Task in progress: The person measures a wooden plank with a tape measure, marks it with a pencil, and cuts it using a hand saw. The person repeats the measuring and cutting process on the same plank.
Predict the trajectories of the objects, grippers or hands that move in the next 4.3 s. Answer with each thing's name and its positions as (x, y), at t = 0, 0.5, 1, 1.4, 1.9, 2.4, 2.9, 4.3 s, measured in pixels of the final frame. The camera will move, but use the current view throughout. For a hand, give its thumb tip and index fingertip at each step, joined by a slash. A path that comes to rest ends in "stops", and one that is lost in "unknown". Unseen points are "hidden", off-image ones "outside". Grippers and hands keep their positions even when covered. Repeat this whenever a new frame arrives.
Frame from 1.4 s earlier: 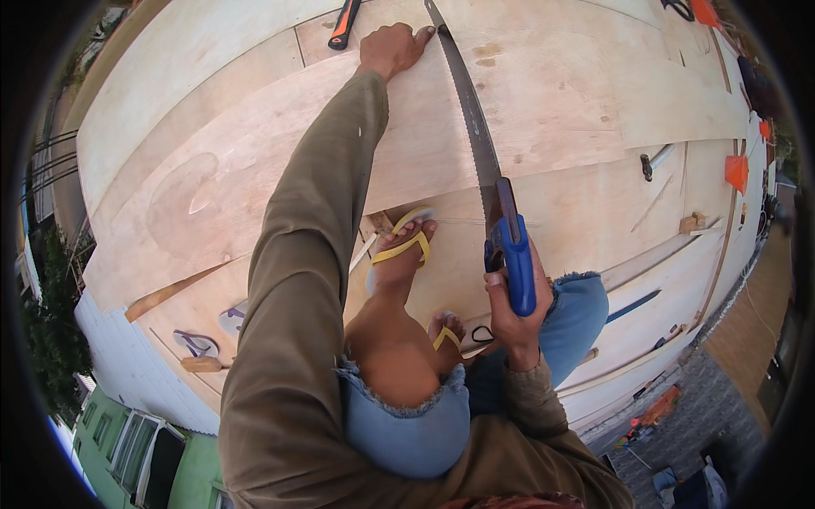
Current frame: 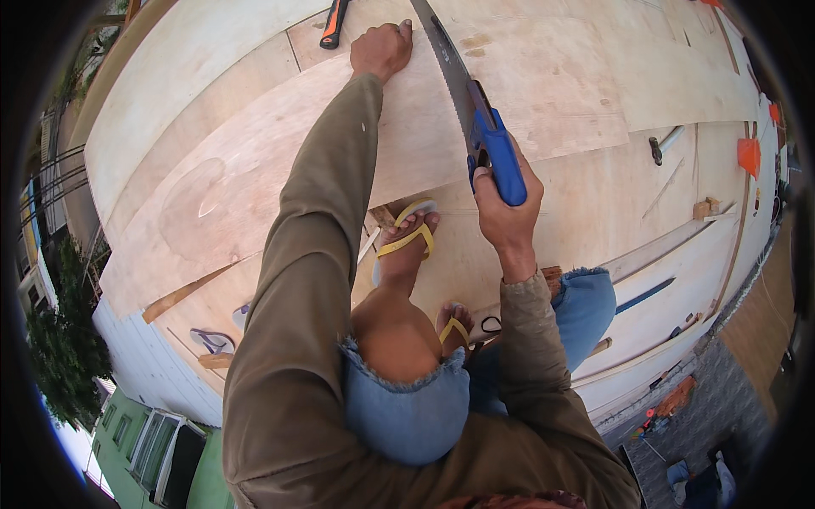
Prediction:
hand saw with blue handle: (471, 94) (477, 117) (483, 146) (466, 82) (472, 96) (482, 81) (490, 74) (494, 71)
left hand: (410, 22)/(394, 40) (408, 23)/(394, 41) (407, 24)/(395, 41) (408, 24)/(394, 41) (406, 22)/(393, 41) (418, 12)/(403, 34) (424, 38)/(392, 39) (416, 38)/(385, 43)
right hand: (485, 190)/(499, 147) (489, 209)/(501, 164) (495, 235)/(506, 191) (484, 175)/(493, 131) (487, 186)/(497, 140) (493, 167)/(508, 124) (503, 149)/(516, 111) (508, 149)/(520, 110)

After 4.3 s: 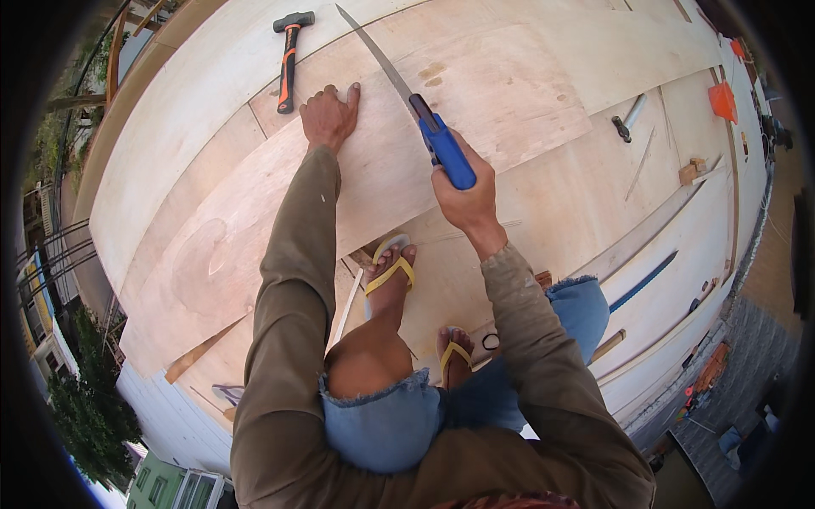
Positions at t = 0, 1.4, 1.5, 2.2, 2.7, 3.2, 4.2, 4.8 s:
hand saw with blue handle: (416, 103) (404, 95) (437, 139) (436, 131) (432, 122) (419, 114) (450, 173) (469, 214)
left hand: (357, 87)/(334, 98) (360, 89)/(339, 103) (359, 86)/(339, 102) (359, 84)/(339, 99) (356, 83)/(334, 99) (365, 132)/(325, 101) stops
right hand: (446, 171)/(450, 131) (452, 183)/(451, 142) (467, 216)/(469, 169) (464, 198)/(466, 156) (465, 198)/(466, 159) (449, 190)/(452, 149) (478, 245)/(478, 202) (492, 274)/(495, 231)

